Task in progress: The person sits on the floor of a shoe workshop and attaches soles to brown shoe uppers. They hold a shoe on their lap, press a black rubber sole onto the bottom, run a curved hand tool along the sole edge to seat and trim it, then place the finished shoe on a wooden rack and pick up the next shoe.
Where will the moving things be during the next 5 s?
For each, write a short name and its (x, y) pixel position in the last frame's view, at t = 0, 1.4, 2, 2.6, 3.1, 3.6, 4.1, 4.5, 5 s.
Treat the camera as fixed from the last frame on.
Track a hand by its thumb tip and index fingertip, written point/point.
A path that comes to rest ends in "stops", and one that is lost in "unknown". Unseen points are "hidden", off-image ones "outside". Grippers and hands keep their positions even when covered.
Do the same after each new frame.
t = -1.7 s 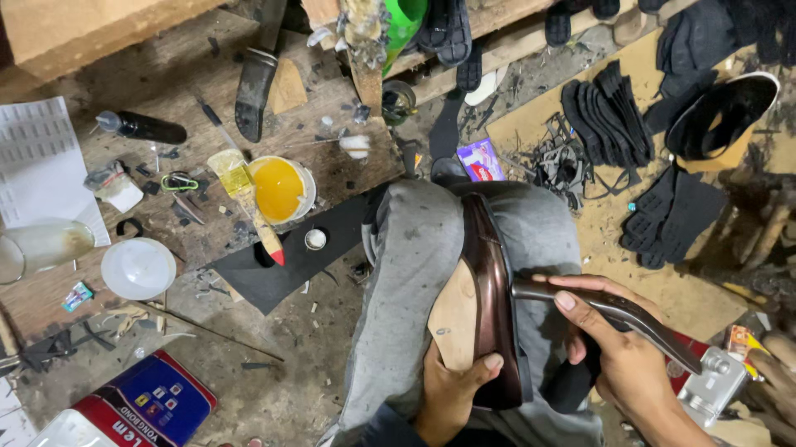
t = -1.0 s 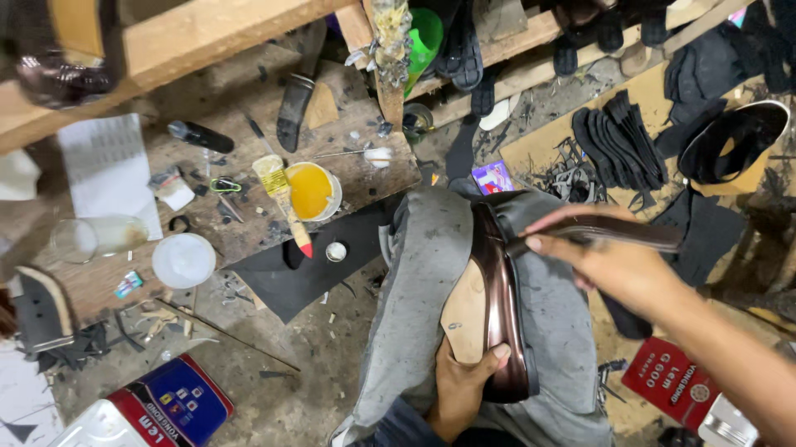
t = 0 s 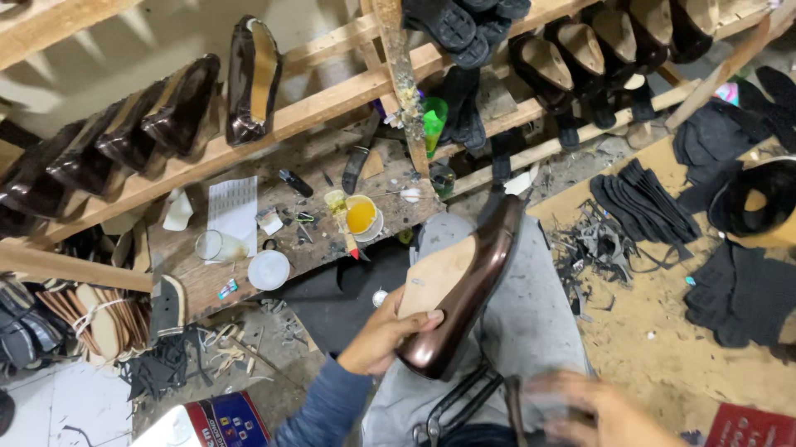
brown shoe with black sole on a last: (460, 286) (539, 269) (573, 269) (517, 239) (470, 224) (495, 236) (498, 241) (509, 241) (510, 240)
curved cobbler's hammer with black handle: (529, 428) (536, 415) (536, 415) hidden hidden hidden (546, 398) (627, 287) (606, 310)
left hand: (436, 318)/(442, 283) (559, 319)/(528, 228) (602, 326)/(580, 220) (465, 229)/(432, 211) (451, 221)/(427, 213) (466, 256)/(423, 220) (469, 261)/(429, 215) (475, 260)/(437, 220) (475, 261)/(437, 224)
right hand: (551, 407)/(528, 378) (549, 227)/(525, 223) (526, 263)/(541, 224) (579, 237)/(578, 240) (480, 243)/(476, 198) (516, 292)/(513, 256) (588, 406)/(568, 376) (581, 317)/(575, 293) (503, 301)/(501, 295)

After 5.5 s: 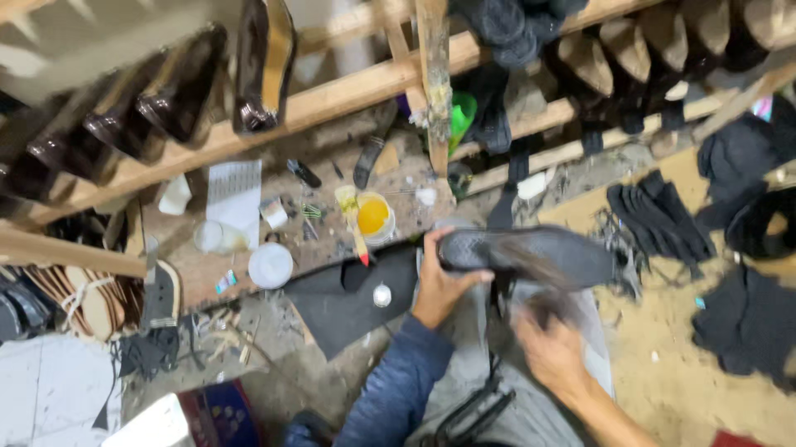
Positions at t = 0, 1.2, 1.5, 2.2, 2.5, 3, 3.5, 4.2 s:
curved cobbler's hammer with black handle: (553, 298) (599, 329) (632, 331) (619, 318) outside (710, 359) (684, 298) (784, 397)
left hand: (490, 277)/(452, 232) (489, 276)/(453, 231) (487, 275)/(451, 232) (533, 296)/(549, 219) (512, 278)/(529, 212) (516, 273)/(535, 216) (520, 266)/(540, 212) (519, 280)/(538, 217)
right hand: (522, 319)/(521, 305) (560, 329)/(563, 323) (580, 324)/(579, 325) (567, 323)/(570, 322) (727, 414)/(725, 382) (637, 323)/(648, 318) (624, 312)/(636, 309) (667, 342)/(654, 348)

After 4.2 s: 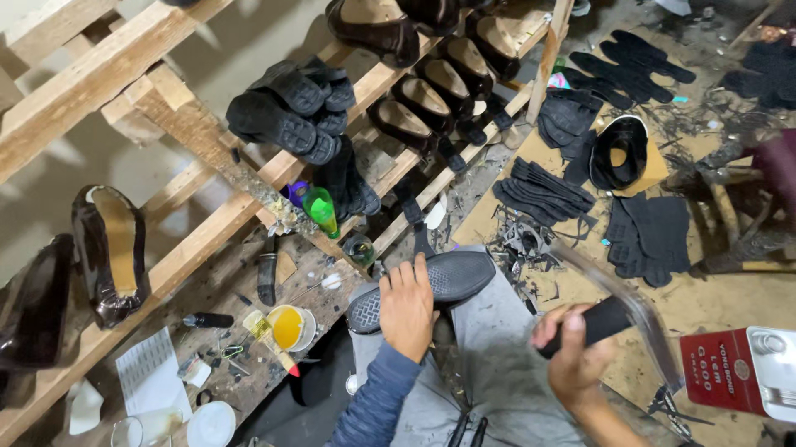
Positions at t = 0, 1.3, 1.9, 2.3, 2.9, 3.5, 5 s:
brown shoe with black sole on a last: (420, 287) (419, 288) (418, 291) (420, 290) (418, 295) (448, 328) (437, 332)
curved cobbler's hammer with black handle: (607, 318) (481, 309) (501, 304) (528, 297) (554, 426) hidden (583, 391)
left hand: (433, 313)/(416, 255) (421, 289)/(416, 251) (419, 287)/(414, 252) (431, 305)/(418, 253) (433, 318)/(444, 246) (413, 302)/(402, 264) (387, 297)/(397, 285)
right hand: (550, 307)/(548, 316) (472, 326)/(481, 315) (487, 320)/(495, 317) (506, 312)/(511, 312) (569, 433)/(588, 423) (482, 372)/(482, 323) (474, 378)/(477, 332)

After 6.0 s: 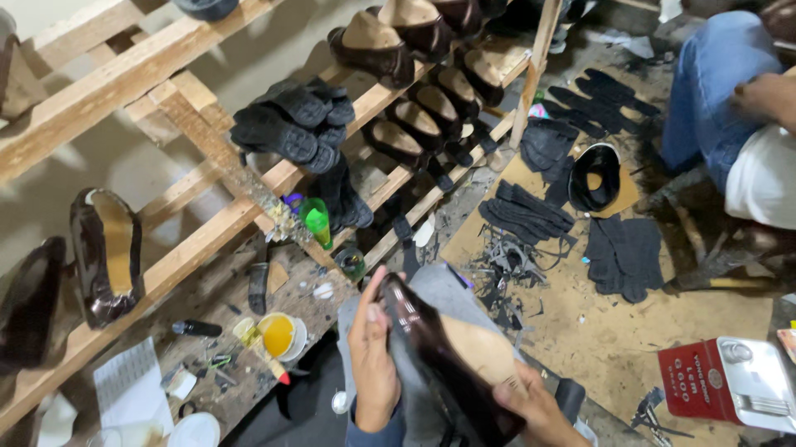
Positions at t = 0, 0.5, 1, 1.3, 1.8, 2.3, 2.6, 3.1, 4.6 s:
brown shoe with black sole on a last: (453, 360) (472, 348) (469, 348) (467, 346) (418, 341) (411, 370) (412, 361) (429, 349) (366, 329)
curved cobbler's hammer with black handle: (567, 400) (567, 400) (567, 400) (567, 400) (567, 400) (567, 400) (567, 400) (567, 400) (480, 312)
left hand: (381, 307)/(384, 270) (408, 302)/(395, 265) (403, 296)/(392, 264) (398, 296)/(389, 266) (374, 317)/(399, 286) (352, 330)/(401, 291) (354, 310)/(410, 295) (391, 344)/(411, 296) (403, 334)/(348, 299)
right hand: (497, 398)/(479, 356) (521, 378)/(501, 358) (520, 372)/(497, 359) (515, 370)/(493, 359) (456, 434)/(457, 355) outside/(435, 416) outside/(463, 363) (446, 433)/(467, 353) (483, 350)/(477, 332)

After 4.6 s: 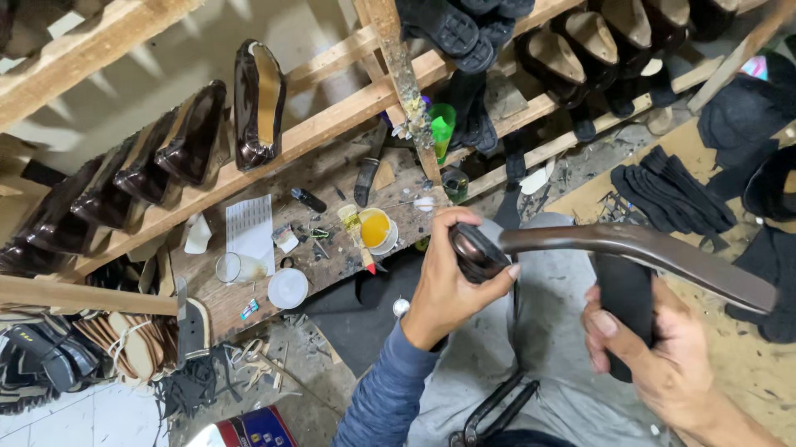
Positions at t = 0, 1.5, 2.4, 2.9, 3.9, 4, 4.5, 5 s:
brown shoe with black sole on a last: (479, 252) (450, 245) (450, 240) (441, 257) (560, 311) (553, 310) (570, 275) (546, 263)
curved cobbler's hammer with black handle: (624, 279) (528, 243) (561, 242) (586, 404) (632, 445) stops
left hand: (516, 271)/(471, 217) (478, 248)/(428, 206) (468, 238)/(420, 197) (430, 237)/(383, 204) (452, 265)/(468, 236) (443, 260)/(460, 238) (445, 250)/(448, 209) (443, 245)/(438, 224)
right hand: (603, 320)/(600, 299) (514, 280)/(512, 265) (555, 286)/(552, 249) (609, 357)/(619, 323) (596, 345)/(623, 321) (593, 353)/(618, 324) (627, 327)/(673, 290) (668, 260)/(624, 257)

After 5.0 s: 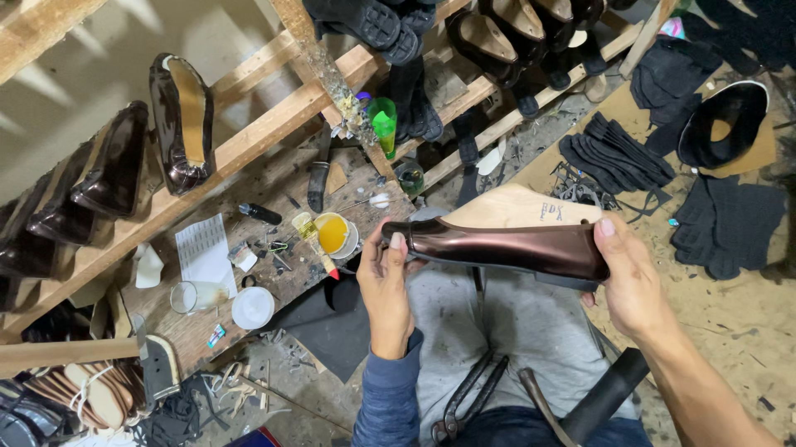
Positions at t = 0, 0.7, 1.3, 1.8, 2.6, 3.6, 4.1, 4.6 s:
brown shoe with black sole on a last: (500, 242) (473, 253) (526, 267) (492, 118) (448, 70) stops
curved cobbler's hammer with black handle: (597, 402) (597, 402) hidden hidden hidden (371, 186) (323, 176) (339, 182)
left hand: (396, 240)/(391, 220) (401, 231)/(419, 212) (444, 256)/(422, 223) (460, 274)/(439, 236) (450, 273)/(430, 237) (454, 293)/(441, 260) (451, 274)/(435, 253) (278, 252)/(259, 224)
right hand: (607, 224)/(570, 226) (579, 266)/(532, 250) (569, 288)/(555, 275) (494, 125)/(495, 131) (551, 254)/(547, 249) (386, 204)/(399, 198) (329, 187)/(345, 172) (419, 225)/(408, 207)

